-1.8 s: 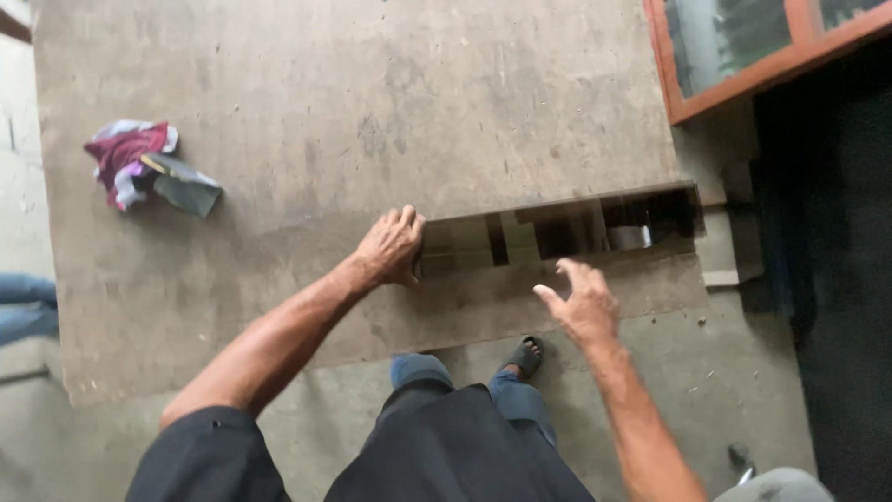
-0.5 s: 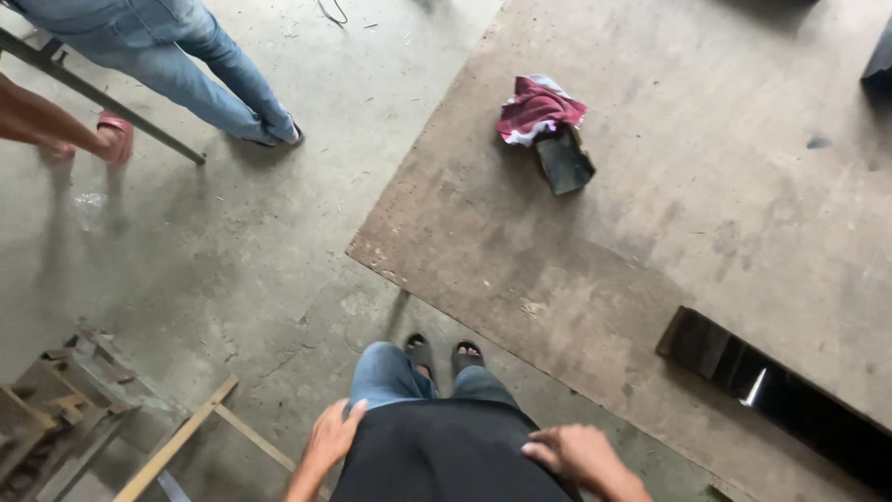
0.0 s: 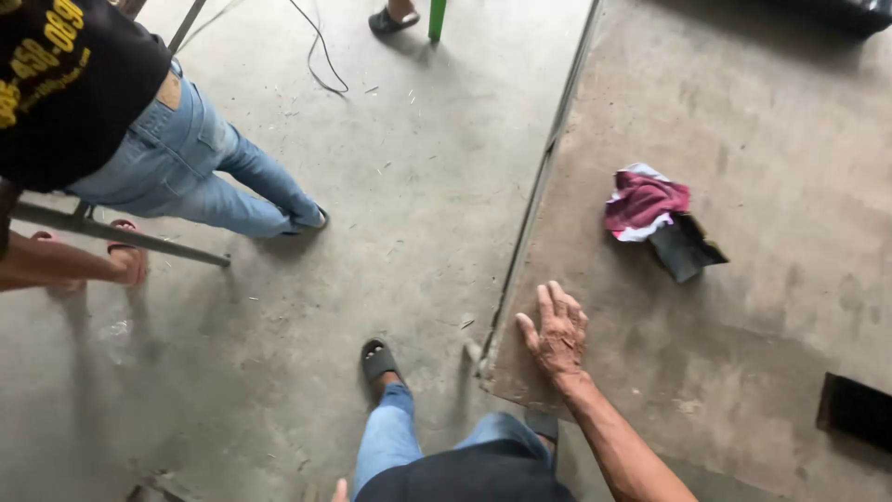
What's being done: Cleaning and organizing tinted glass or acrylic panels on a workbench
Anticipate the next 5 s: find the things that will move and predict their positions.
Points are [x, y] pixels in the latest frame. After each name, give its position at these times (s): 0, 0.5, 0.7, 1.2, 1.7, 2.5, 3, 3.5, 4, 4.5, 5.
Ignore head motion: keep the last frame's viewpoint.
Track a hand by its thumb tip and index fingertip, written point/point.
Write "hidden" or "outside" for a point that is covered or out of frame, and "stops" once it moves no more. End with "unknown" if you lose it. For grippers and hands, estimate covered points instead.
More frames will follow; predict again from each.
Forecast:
left hand: [324, 441]/[335, 442] [324, 276]/[334, 284] [386, 231]/[393, 249] [503, 72]/[499, 102] outside outside outside outside outside outside outside
right hand: [521, 323]/[540, 296] [521, 313]/[538, 288] [521, 313]/[539, 287] [587, 234]/[592, 225] [809, 34]/[816, 46] outside/[882, 14] outside/[873, 27] outside/[867, 37] outside outside outside/[758, 42]

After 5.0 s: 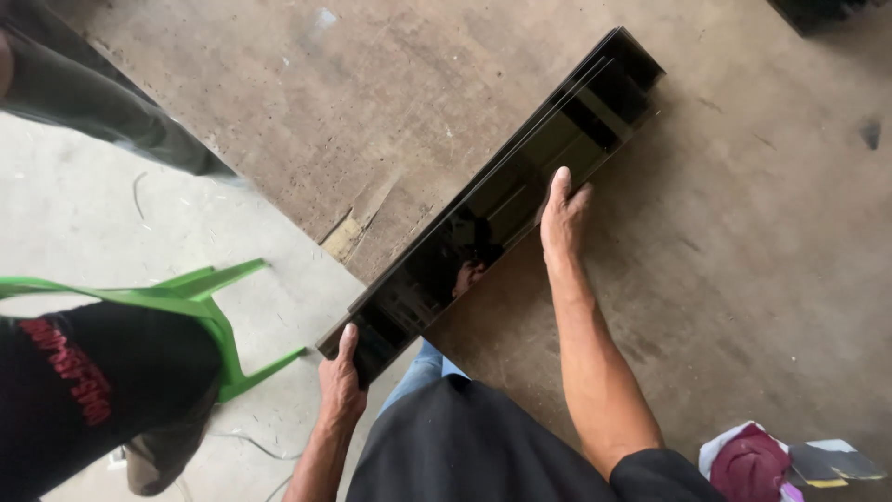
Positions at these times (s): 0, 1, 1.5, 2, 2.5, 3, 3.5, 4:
bundle of dark tinted glass strips: [482, 223] [505, 351] outside outside outside outside outside outside
left hand: [350, 330]/[358, 341] [341, 457]/[339, 440] unknown
right hand: [565, 174]/[584, 184] [572, 320]/[549, 308] outside outside outside outside outside outside

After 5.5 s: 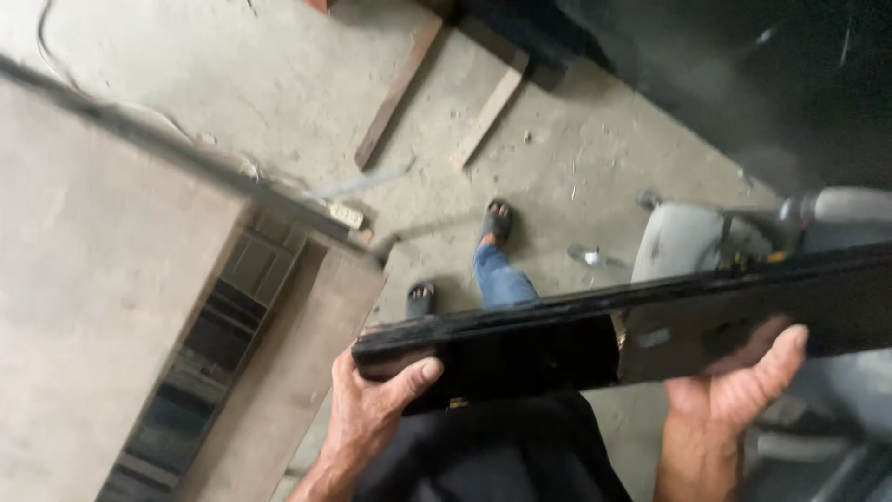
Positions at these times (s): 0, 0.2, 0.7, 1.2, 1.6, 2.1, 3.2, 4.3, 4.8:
bundle of dark tinted glass strips: [669, 332] [725, 228] [731, 63] outside outside outside [498, 51] [476, 46] [474, 52]
left hand: [438, 363]/[421, 346] [480, 272]/[460, 263] [489, 97]/[467, 113] outside outside outside outside outside/[412, 3] outside/[412, 3]
right hand: [798, 333]/[778, 261] [846, 226]/[807, 187] [846, 71]/[804, 51] [744, 29]/[719, 28] outside outside [526, 62]/[521, 63] [497, 54]/[486, 58] [496, 76]/[485, 74]

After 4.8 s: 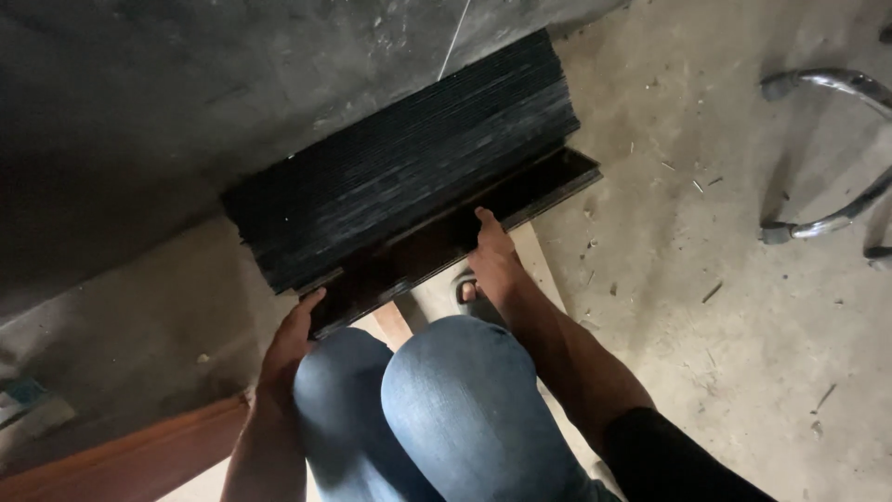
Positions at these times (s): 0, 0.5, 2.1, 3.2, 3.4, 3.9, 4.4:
bundle of dark tinted glass strips: [449, 244] [440, 231] [440, 204] [433, 213] stops
left hand: [328, 282]/[312, 295] [319, 303]/[330, 300] [300, 303]/[291, 278] [270, 236]/[238, 245] [273, 233]/[238, 243] [283, 226]/[243, 230] [287, 235]/[269, 258]
right hand: [509, 232]/[481, 235] [485, 183]/[484, 220] [609, 119]/[603, 108] [591, 125]/[561, 88] [611, 105]/[572, 89] [563, 60]/[556, 68] [602, 114]/[592, 124]

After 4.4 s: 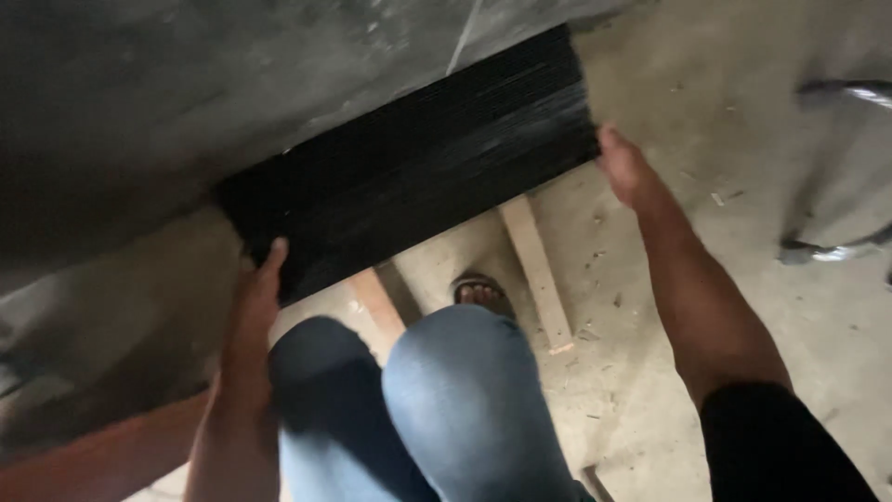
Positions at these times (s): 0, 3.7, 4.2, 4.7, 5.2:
right hand: [620, 118]/[610, 126] outside outside outside outside

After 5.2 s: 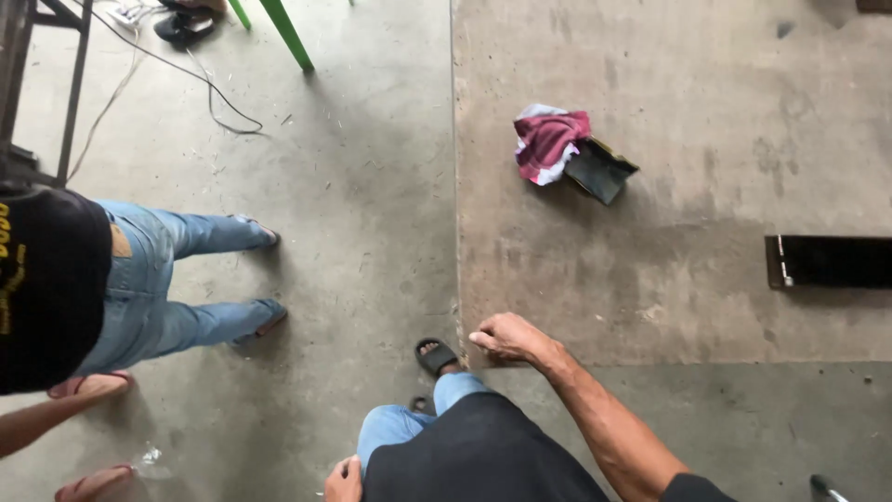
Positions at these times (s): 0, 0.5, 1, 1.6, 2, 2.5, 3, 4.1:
left hand: [356, 456]/[357, 459] [297, 367]/[303, 377] [330, 144]/[338, 167] outside outside outside outside outside
right hand: [474, 337]/[494, 348] [457, 300]/[460, 331] [463, 307]/[464, 331] [459, 288]/[453, 299] [450, 94]/[436, 112] outside outside outside

